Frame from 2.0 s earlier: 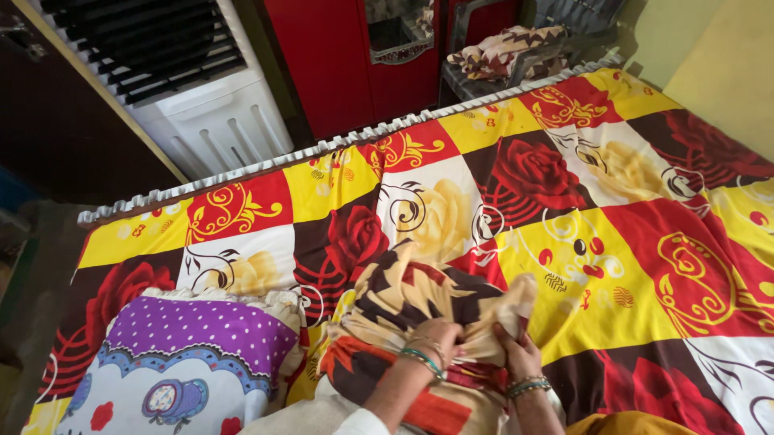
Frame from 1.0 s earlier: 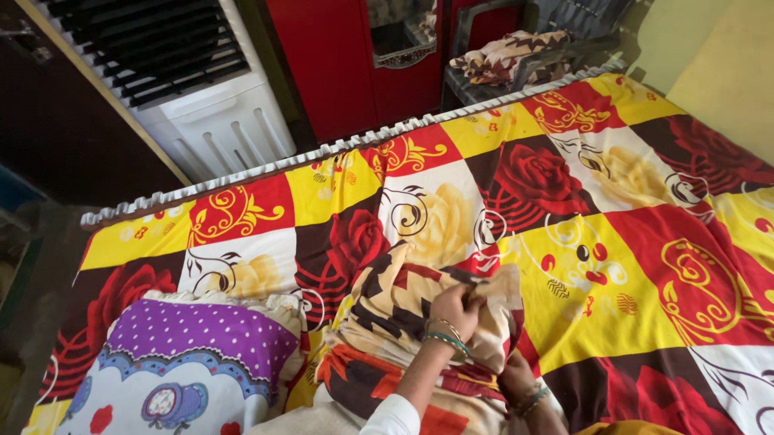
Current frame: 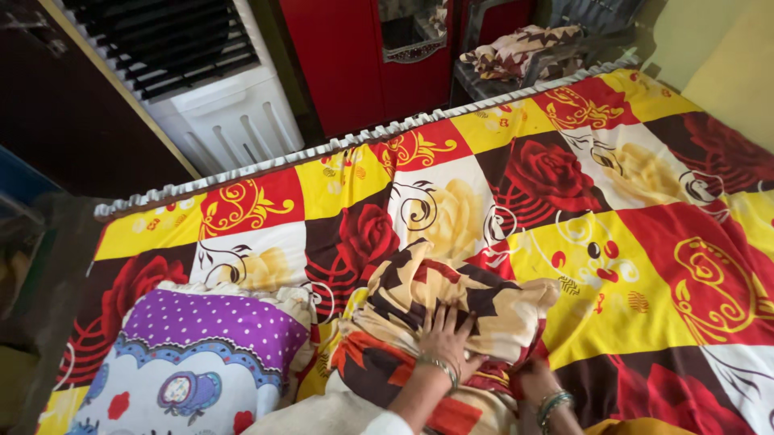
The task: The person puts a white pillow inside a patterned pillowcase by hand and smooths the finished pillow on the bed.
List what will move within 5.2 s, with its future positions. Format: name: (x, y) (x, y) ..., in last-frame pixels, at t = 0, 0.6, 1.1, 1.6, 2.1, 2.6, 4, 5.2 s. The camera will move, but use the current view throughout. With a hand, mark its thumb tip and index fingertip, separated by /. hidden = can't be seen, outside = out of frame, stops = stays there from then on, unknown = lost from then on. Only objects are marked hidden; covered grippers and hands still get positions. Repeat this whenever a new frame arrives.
zigzag patterned pillowcase: (438, 336) (435, 327) (427, 316) (460, 325) (458, 331) (453, 349) (454, 349) (471, 357)
white pillow: (329, 414) (329, 414) (329, 414) (311, 415) (310, 422) (312, 422) (313, 430) (310, 420)
left hand: (485, 359)/(474, 311) (385, 290)/(364, 286) (337, 290)/(351, 298) (361, 300)/(360, 303) (392, 301)/(394, 304) (378, 307)/(379, 315) (392, 326)/(396, 314) (427, 323)/(437, 317)
right hand: (518, 362)/(520, 350) (444, 311)/(461, 287) (411, 249)/(417, 249) (495, 272)/(488, 273) (479, 277)/(488, 262) (473, 363)/(479, 359) (451, 273)/(453, 266) (480, 291)/(469, 291)

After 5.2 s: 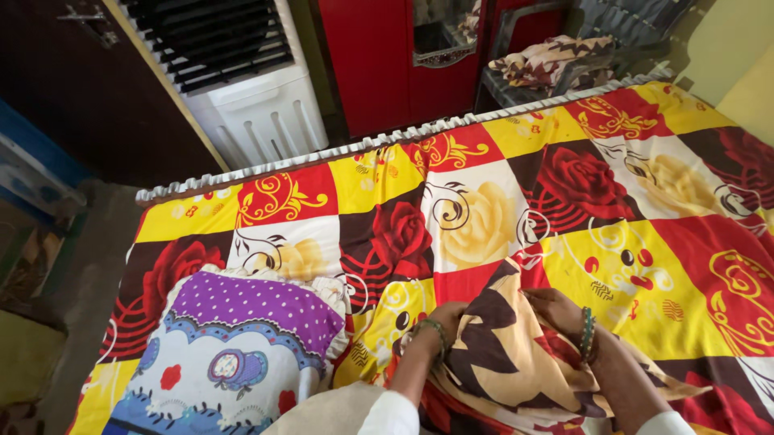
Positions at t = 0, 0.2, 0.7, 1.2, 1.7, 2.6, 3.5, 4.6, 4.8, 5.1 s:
zigzag patterned pillowcase: (518, 360) (519, 362) (514, 364) (514, 360) (514, 360) (507, 347) (504, 348) (510, 341) (504, 348) (501, 354)
white pillow: (345, 411) (351, 417) (353, 416) (353, 419) (353, 420) (358, 420) (361, 413) (366, 413) (358, 433) outside
left hand: (476, 323)/(485, 318) (458, 301)/(447, 294) (472, 350)/(467, 338) (449, 346)/(437, 327) (440, 343)/(435, 331) (471, 361)/(428, 328) (445, 343)/(436, 339) (491, 334)/(436, 293) (476, 349)/(435, 322) (458, 348)/(426, 349)
right hand: (525, 296)/(513, 295) (522, 297)/(513, 299) (514, 296)/(513, 293) (525, 299)/(518, 297) (528, 301)/(529, 288) (522, 354)/(527, 342) (513, 360)/(514, 346) (527, 371)/(545, 342) (530, 383)/(548, 351) (536, 424)/(556, 391)

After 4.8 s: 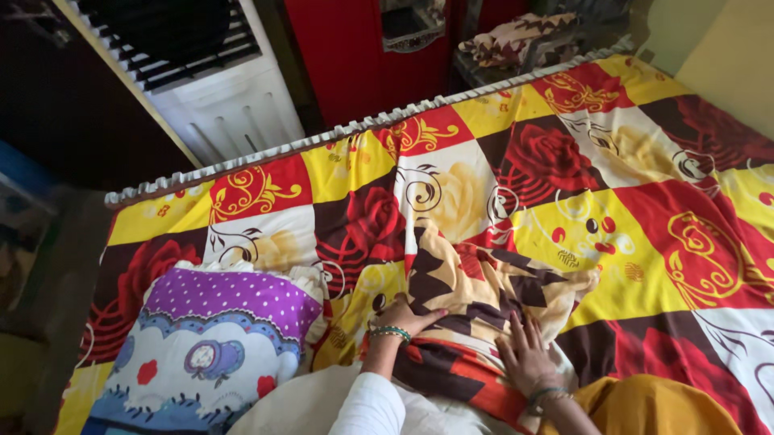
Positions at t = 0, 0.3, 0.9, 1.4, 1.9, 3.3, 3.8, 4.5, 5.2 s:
zigzag patterned pillowcase: (474, 314) (472, 319) (474, 320) (479, 317) (475, 302) (474, 308) (481, 320) (487, 329) (498, 336)
white pillow: (339, 402) (392, 434) outside outside stops
left hand: (446, 316)/(409, 295) (430, 316)/(402, 321) (460, 358)/(445, 334) (459, 302)/(455, 291) (471, 300)/(454, 264) (440, 372)/(405, 304) (413, 350)/(410, 344) (413, 356)/(398, 331) (442, 369)/(442, 352)
right hand: (500, 345)/(517, 314) (507, 381)/(525, 350) (504, 388)/(496, 349) (514, 341)/(512, 325) (485, 313)/(484, 291) (445, 333)/(434, 310) (508, 401)/(504, 376) (513, 419)/(518, 391) (528, 410)/(541, 377)

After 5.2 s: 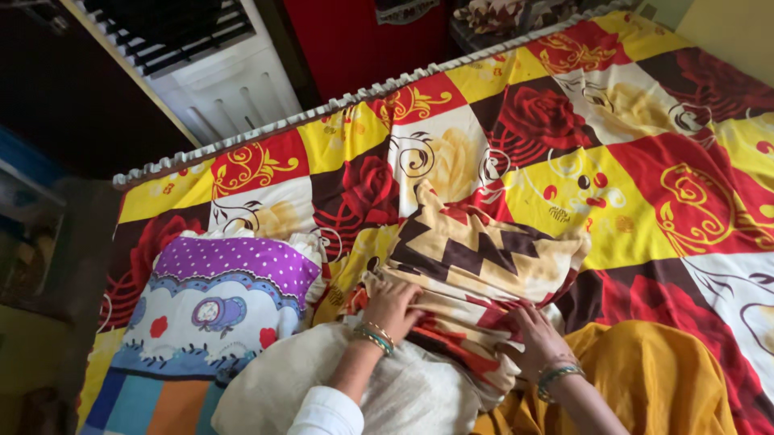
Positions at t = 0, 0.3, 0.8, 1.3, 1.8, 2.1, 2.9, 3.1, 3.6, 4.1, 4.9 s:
zigzag patterned pillowcase: (472, 278) (467, 277) (467, 282) (472, 281) (472, 278) (467, 276) (463, 280) (455, 271) (486, 253) (480, 252) (477, 247)
white pillow: (369, 387) (369, 387) (369, 387) (369, 387) (369, 387) (369, 387) (369, 387) (349, 359) (370, 340) (389, 352) (380, 335)
left hand: (420, 309)/(419, 294) (389, 326)/(387, 318) (394, 331)/(389, 324) (431, 334)/(430, 325) (432, 321)/(429, 315) (473, 333)/(473, 307) (508, 379)/(507, 372) (506, 364)/(504, 361) (469, 306)/(465, 293) (417, 318)/(407, 301) (400, 272)/(405, 270)
right hand: (501, 343)/(513, 312) (475, 379)/(479, 367) (503, 353)/(498, 326) (500, 374)/(496, 353) (504, 363)/(499, 347) (511, 357)/(501, 328) (512, 293)/(544, 306) (524, 274)/(534, 277) (534, 248)/(555, 245) (472, 296)/(484, 260) (420, 230)/(395, 215)

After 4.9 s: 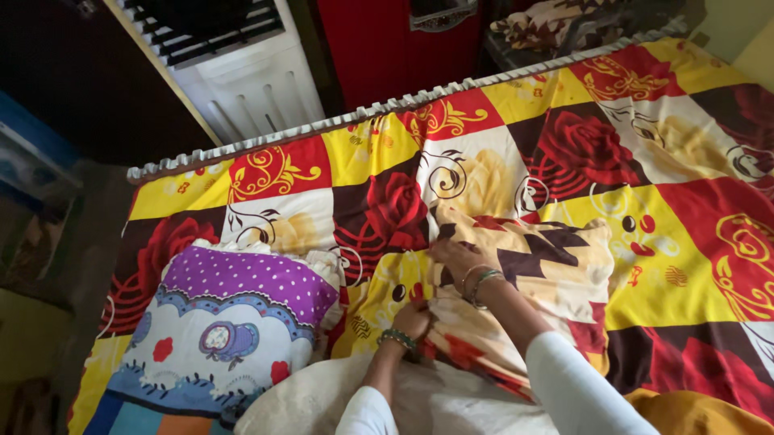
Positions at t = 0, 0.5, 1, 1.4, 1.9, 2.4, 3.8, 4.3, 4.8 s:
zigzag patterned pillowcase: (518, 292) (515, 281) (517, 289) (504, 302) (508, 304) (514, 253) (518, 248) (513, 259) (515, 258)
white pillow: (411, 399) (410, 385) (416, 389) (361, 396) (432, 422) (465, 380) (457, 395) stops
left hand: (428, 310)/(432, 306) (423, 314)/(419, 321) (437, 298)/(427, 290) (454, 395)/(450, 366) (490, 322)/(459, 272) (470, 265)/(432, 239) (496, 328)/(497, 309) (474, 329)/(482, 311) (406, 318)/(405, 287)
right hand: (455, 269)/(428, 250) (488, 230)/(470, 224) (498, 256)/(495, 235) (491, 267)/(494, 245) (571, 332)/(589, 334) (569, 259)/(585, 251) (560, 336)/(563, 322) (532, 358)/(544, 338) (532, 377)/(540, 335)

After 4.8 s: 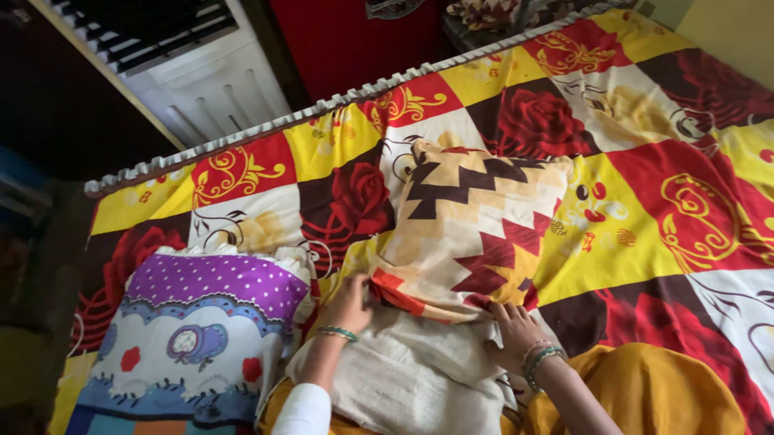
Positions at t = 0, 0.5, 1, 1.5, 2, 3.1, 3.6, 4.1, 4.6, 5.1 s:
zigzag patterned pillowcase: (466, 236) (462, 241) (459, 244) (461, 237) (456, 232) (441, 250) (457, 252) stops
white pillow: (405, 372) (408, 376) (436, 386) (429, 378) (421, 355) (426, 388) (426, 388) (426, 388) (428, 392) (434, 385)
left hand: (367, 305)/(364, 274) (362, 310)/(367, 281) (374, 328)/(376, 306) (376, 315)/(371, 295) (369, 312)/(370, 287) (359, 365)/(364, 337) (519, 357)/(512, 306) (478, 326)/(479, 298) (484, 322)/(473, 308) (466, 315)/(461, 302)
right hand: (488, 347)/(493, 306) (451, 350)/(463, 300) (496, 337)/(502, 313) (402, 260)/(393, 254) (376, 264)/(397, 257) (474, 285)/(474, 277) (533, 292)/(520, 291) (515, 322)/(526, 317) (508, 326)/(515, 303) (525, 311)/(525, 300)

